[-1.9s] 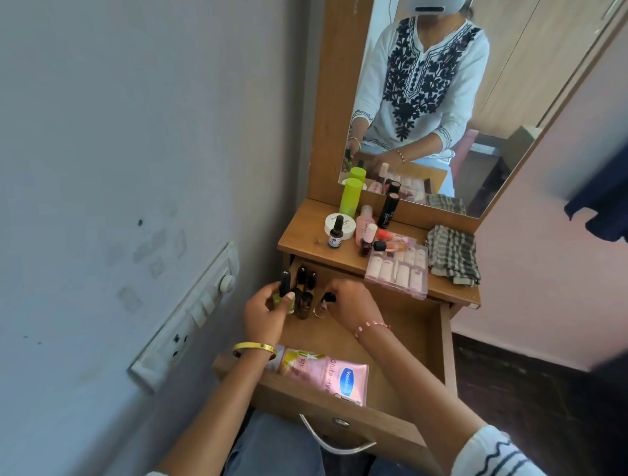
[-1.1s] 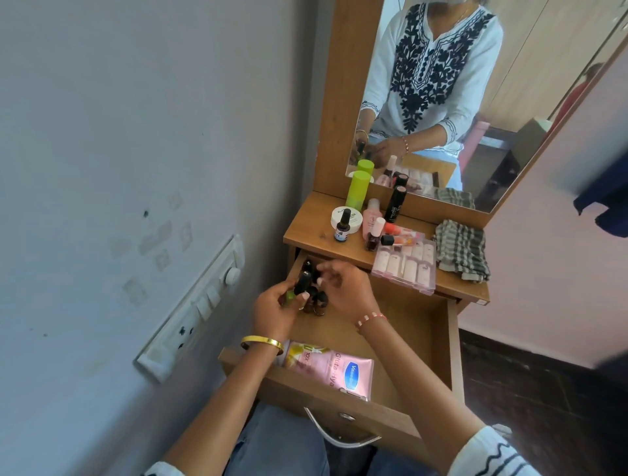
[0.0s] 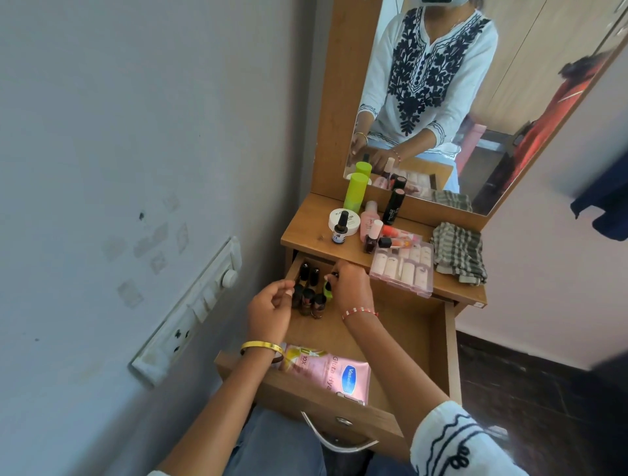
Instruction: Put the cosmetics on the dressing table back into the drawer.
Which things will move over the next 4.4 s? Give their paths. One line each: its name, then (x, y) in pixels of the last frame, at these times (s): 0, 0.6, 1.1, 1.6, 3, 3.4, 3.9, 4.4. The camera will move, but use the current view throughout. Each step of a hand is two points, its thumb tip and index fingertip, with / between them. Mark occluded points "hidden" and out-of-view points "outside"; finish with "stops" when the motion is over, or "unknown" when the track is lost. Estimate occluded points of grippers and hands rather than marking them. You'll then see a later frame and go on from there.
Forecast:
dark nail polish with pale pink cap: (372, 237) (372, 237) (372, 237) (372, 237) (345, 245) (318, 239) (319, 242) (300, 226)
small black bottle with white label: (341, 230) (341, 230) (341, 230) (341, 230) (341, 230) (341, 230) (365, 240) (367, 238)
left hand: (287, 290)/(295, 282) (286, 290)/(295, 282) (285, 289)/(294, 281) (289, 291)/(297, 284) (354, 255)/(349, 239) (328, 245)/(319, 232) (327, 248)/(324, 235) (308, 232)/(303, 224)
right hand: (329, 272)/(334, 271) (326, 276)/(326, 271) (325, 275)/(327, 267) (331, 276)/(330, 264) (349, 240)/(350, 231) (344, 214)/(347, 201) (373, 225)/(368, 219) (341, 218)/(341, 219)

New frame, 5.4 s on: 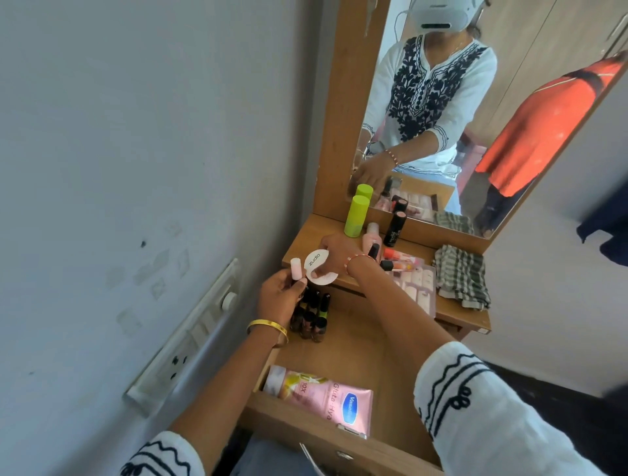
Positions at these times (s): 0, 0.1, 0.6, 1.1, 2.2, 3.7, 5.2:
dark nail polish with pale pink cap: (295, 272) (295, 272) (292, 308) (299, 314) (312, 329) (292, 331) (292, 331)
round white nail polish remover tub: (320, 267) (318, 270) (337, 332) (343, 329) (334, 342) (333, 336) (335, 334)
left hand: (304, 280)/(304, 269) (304, 280)/(304, 269) (301, 315)/(304, 305) (307, 321)/(304, 310) (319, 334)/(320, 318) (278, 320)/(283, 301) (285, 323)/(287, 306)
right hand: (311, 274)/(322, 252) (311, 269)/(322, 255) (338, 329)/(347, 319) (348, 332)/(353, 329) (320, 324)/(315, 313) (340, 322)/(335, 316) (334, 338)/(341, 314)

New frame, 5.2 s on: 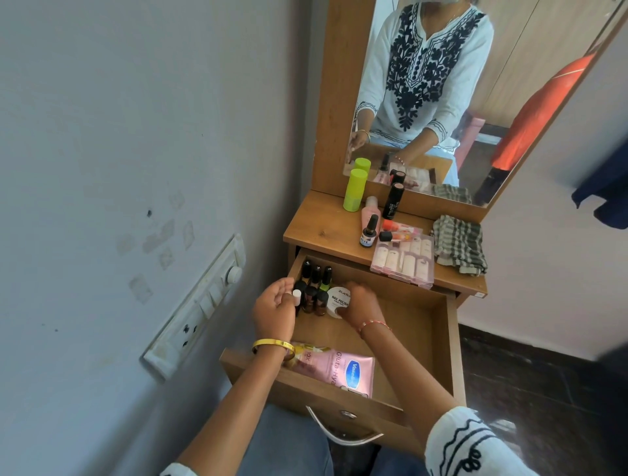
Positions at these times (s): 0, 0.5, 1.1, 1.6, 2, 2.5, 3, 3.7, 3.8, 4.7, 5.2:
dark nail polish with pale pink cap: (296, 300) (294, 306) (314, 292) (318, 290) (301, 285) (295, 283) (293, 284) (295, 281) (299, 283) (346, 298) (332, 294)
round white nail polish remover tub: (338, 301) (340, 306) (340, 306) (340, 306) (340, 300) (337, 299) (342, 327) (300, 325) stops
left hand: (289, 293)/(290, 277) (272, 292)/(279, 277) (295, 293)/(304, 286) (305, 294)/(313, 287) (292, 291)/(298, 283) (285, 289)/(290, 280) (285, 287)/(288, 277) (284, 287)/(289, 277) (289, 288)/(294, 279) stops
right hand: (337, 307)/(342, 285) (303, 297)/(297, 290) (326, 288)/(322, 274) (340, 278)/(334, 278) (331, 315)/(346, 302) (330, 316)/(340, 289) (339, 341)/(349, 312) (317, 328)/(322, 330) (325, 325)/(325, 330) (346, 293)/(350, 291) (330, 290)/(335, 292)

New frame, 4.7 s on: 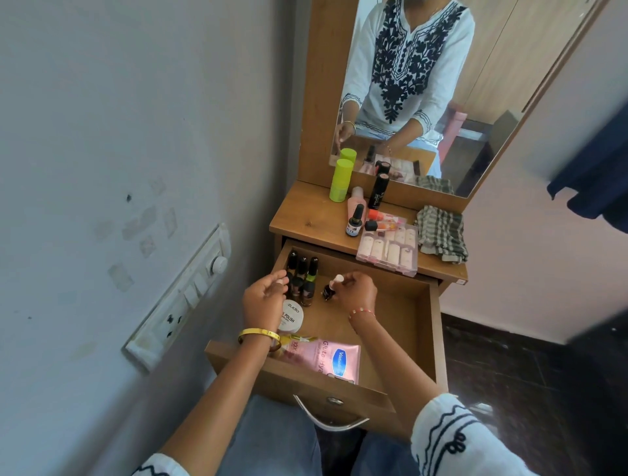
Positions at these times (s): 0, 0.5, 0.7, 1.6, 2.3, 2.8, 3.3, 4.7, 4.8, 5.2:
dark nail polish with pale pink cap: (332, 288) (318, 284) (318, 283) hidden (316, 283) stops
peach lip gloss with black cap: (380, 226) (380, 226) (380, 226) (380, 226) (380, 226) (380, 226) (380, 226) (376, 223) (372, 224) (348, 226)
pink lip balm with orange-red cap: (382, 216) (382, 216) (382, 216) (382, 216) (382, 216) (382, 216) (382, 216) (382, 216) (382, 216) (365, 204)
left hand: (278, 283)/(283, 270) (277, 283)/(281, 272) (278, 287)/(281, 277) (333, 275)/(337, 269) (371, 256)/(372, 259) (371, 256)/(368, 261) (371, 253)/(363, 247) (369, 229)/(367, 227) (369, 228)/(366, 227) (346, 229)/(349, 230)
right hand: (332, 283)/(336, 280) (316, 280)/(322, 281) (317, 279)/(320, 281) (401, 266)/(401, 270) (426, 245)/(425, 258) (412, 236)/(415, 237) (405, 240)/(413, 237) (377, 231)/(377, 223) (374, 232)/(373, 225) (363, 211)/(358, 204)

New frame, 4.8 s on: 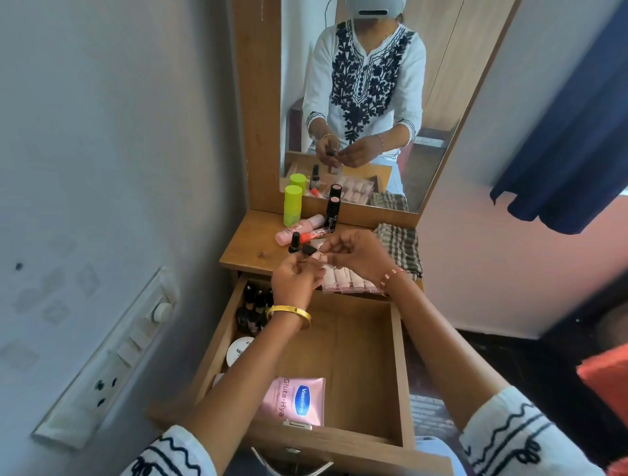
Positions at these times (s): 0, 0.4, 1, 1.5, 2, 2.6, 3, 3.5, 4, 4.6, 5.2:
peach lip gloss with black cap: (316, 254) (291, 257) (285, 260) (290, 268) (303, 319) (317, 343) (333, 335) (333, 331) (337, 330) (366, 332) (370, 338)
pink lip balm with orange-red cap: (312, 235) (309, 230) (313, 222) (317, 214) (345, 290) (351, 358) (368, 338) (368, 321) hidden hidden (368, 318)
left hand: (317, 257)/(316, 254) (294, 260)/(297, 261) (284, 263)/(284, 262) (290, 269)/(293, 269) (303, 311)/(315, 303) (315, 333)/(320, 333) (334, 337)/(335, 332) (333, 335)/(333, 329) (334, 333)/(333, 319) (327, 329)/(330, 318) (324, 331)/(331, 322)
right hand: (323, 260)/(322, 253) (316, 236)/(311, 229) (305, 228)/(300, 225) (322, 213)/(326, 211) (355, 268)/(348, 269) (354, 345)/(353, 338) (369, 327)/(367, 320) (373, 311)/(369, 303) (364, 314)/(363, 302) (374, 319)/(376, 313) (373, 332)/(368, 329)

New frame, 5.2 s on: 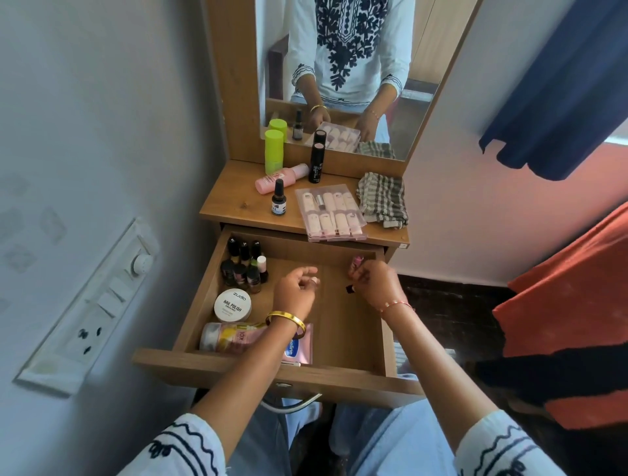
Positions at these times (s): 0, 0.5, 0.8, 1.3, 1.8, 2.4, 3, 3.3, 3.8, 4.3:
small black bottle with white label: (279, 199) (279, 199) (279, 199) (279, 199) (279, 199) (279, 199) (277, 194) (275, 197) (301, 256) (319, 291)
black makeup stick tube: (317, 163) (317, 163) (317, 163) (317, 163) (317, 163) (317, 163) (315, 164) (322, 158) (345, 225) (374, 283)
left hand: (311, 280)/(317, 271) (309, 281)/(317, 271) (309, 280)/(317, 272) (312, 281)/(317, 272) (310, 282)/(317, 273) (271, 210)/(277, 202) (284, 192)/(272, 176) (282, 194)/(272, 184) (304, 253)/(301, 243) (324, 287)/(322, 277)
right hand: (359, 280)/(354, 277) (361, 277)/(355, 275) (356, 274)/(353, 279) (361, 275)/(355, 271) (361, 275)/(359, 265) (321, 185)/(320, 185) (318, 165)/(317, 141) (332, 161)/(327, 144) (347, 220)/(353, 204) (371, 278)/(373, 262)

